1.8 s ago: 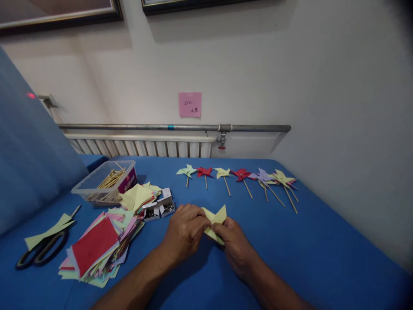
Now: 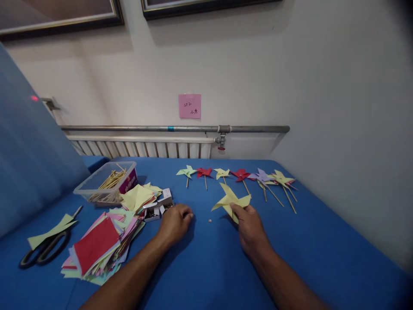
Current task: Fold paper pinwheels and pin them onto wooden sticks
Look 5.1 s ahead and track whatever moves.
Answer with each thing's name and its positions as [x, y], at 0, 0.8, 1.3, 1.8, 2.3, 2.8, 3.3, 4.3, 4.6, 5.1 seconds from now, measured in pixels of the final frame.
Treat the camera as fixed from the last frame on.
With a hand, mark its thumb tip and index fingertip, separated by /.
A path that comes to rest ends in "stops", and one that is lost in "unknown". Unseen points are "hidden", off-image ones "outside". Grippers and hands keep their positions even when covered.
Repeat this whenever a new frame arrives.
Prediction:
yellow paper pinwheel head: [231, 203] [223, 208] [216, 211] [214, 216] [217, 214] [216, 215] [216, 218] [215, 219] stops
left hand: [190, 213]/[192, 218] [207, 217]/[207, 221] [190, 211]/[192, 215] [204, 215]/[208, 220] [210, 215]/[207, 220] [209, 217]/[210, 222] [206, 218]/[210, 224] [205, 217]/[209, 222] stops
right hand: [227, 201]/[229, 200] [219, 207]/[219, 206] [213, 210]/[212, 207] [209, 214]/[208, 211] [212, 213]/[212, 211] [212, 214]/[212, 213] [211, 216]/[211, 215] [209, 215]/[213, 218] [208, 215]/[211, 219] [207, 216]/[210, 221]

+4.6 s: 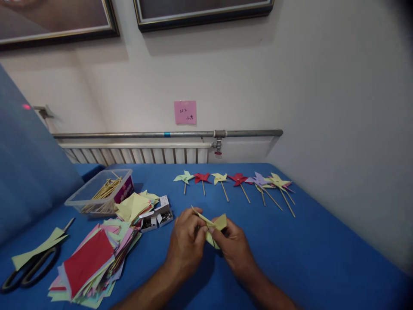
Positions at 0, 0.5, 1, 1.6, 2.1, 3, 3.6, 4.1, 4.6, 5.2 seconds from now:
left hand: [202, 226]/[206, 231] [200, 227]/[205, 232] [200, 226]/[203, 233] [200, 223]/[201, 228] [212, 229]/[205, 230] [208, 229]/[201, 230] [112, 176]/[111, 177] unknown
right hand: [206, 224]/[210, 228] [205, 225]/[209, 230] [205, 227]/[211, 233] [205, 224]/[209, 224] [204, 227]/[207, 225] [203, 228]/[204, 226] [204, 226]/[203, 224] [205, 226]/[204, 225] [204, 225]/[202, 224] [210, 221]/[209, 217]

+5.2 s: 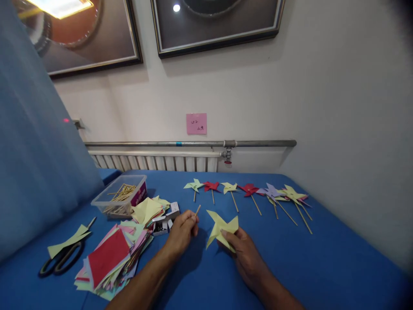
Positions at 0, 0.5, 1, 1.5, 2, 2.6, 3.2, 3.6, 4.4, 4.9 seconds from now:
wooden stick: [196, 214] hidden hidden hidden hidden hidden hidden hidden hidden [211, 238]
left hand: [197, 216]/[198, 222] [208, 236]/[211, 243] [208, 237]/[209, 245] stops
right hand: [219, 229]/[218, 225] [219, 229]/[222, 228] [218, 229]/[220, 228] [218, 229]/[221, 229] [218, 230]/[222, 231] [217, 230]/[222, 231] [218, 230]/[222, 231] [217, 230]/[223, 231] [217, 229]/[219, 223] [220, 225]/[225, 220]

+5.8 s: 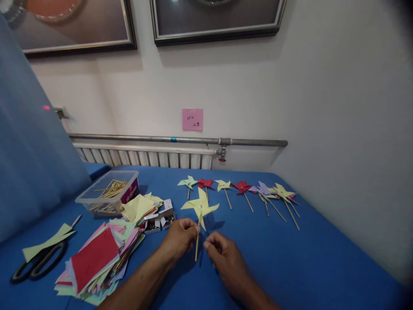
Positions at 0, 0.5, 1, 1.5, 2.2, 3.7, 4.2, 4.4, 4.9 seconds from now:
yellow paper pinwheel head: [201, 207] [201, 207] [202, 206] [198, 203] [215, 189] [252, 187] stops
small metal thumbtack: [201, 206] [200, 207] [201, 206] [198, 203] [215, 189] hidden hidden hidden hidden
wooden stick: [197, 239] [201, 238] [203, 237] [202, 233] [221, 214] [260, 205] stops
left hand: [204, 226]/[196, 233] [207, 227]/[200, 234] [208, 230]/[201, 236] [207, 228]/[201, 235] [203, 241]/[202, 249] [193, 220]/[197, 228] [227, 263]/[233, 264] [212, 243]/[218, 248] [211, 242]/[214, 247]
right hand: [203, 240]/[207, 250] [198, 255]/[201, 262] [200, 250]/[204, 258] [204, 247]/[205, 251] [226, 224]/[225, 229] [208, 216]/[204, 234] unknown

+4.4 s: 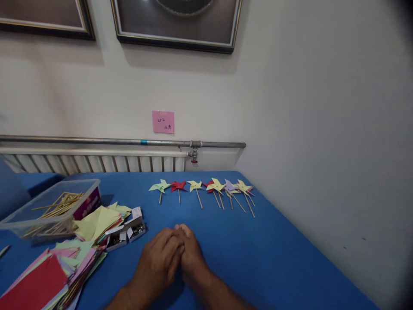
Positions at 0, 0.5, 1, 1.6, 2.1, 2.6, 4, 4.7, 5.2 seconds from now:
left hand: [178, 245]/[184, 248] [178, 243]/[181, 248] [182, 250]/[184, 256] [176, 242]/[176, 247] [178, 247]/[176, 256] [178, 250]/[178, 259] [178, 252]/[178, 258] [98, 207]/[100, 212] [85, 212]/[90, 213]
right hand: [176, 223]/[177, 235] [172, 226]/[175, 236] [174, 225]/[177, 236] [205, 206]/[206, 212] [235, 208]/[238, 206] [233, 206]/[236, 204] [236, 204]/[237, 203] [165, 240]/[172, 255] [168, 237]/[175, 252]

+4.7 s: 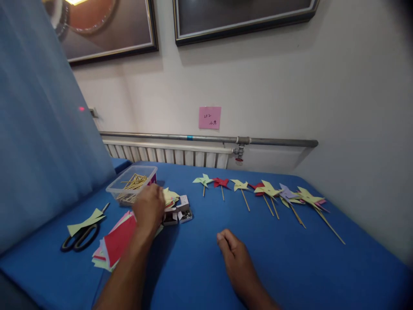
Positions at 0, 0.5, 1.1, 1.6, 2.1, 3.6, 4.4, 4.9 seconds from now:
yellow paper square with slits: [167, 198] [160, 201] [233, 233] [233, 231] [230, 234] [230, 235] [234, 236] [235, 237]
left hand: [161, 190]/[161, 194] [152, 192]/[153, 193] [210, 220]/[209, 221] [214, 220]/[210, 213] [213, 221]/[207, 223] [213, 221]/[211, 225] [214, 225]/[217, 228] [217, 227]/[218, 232]
right hand: [216, 233]/[222, 249] [219, 231]/[225, 247] [248, 217]/[220, 220] [231, 225]/[220, 221] [228, 227]/[218, 225] stops

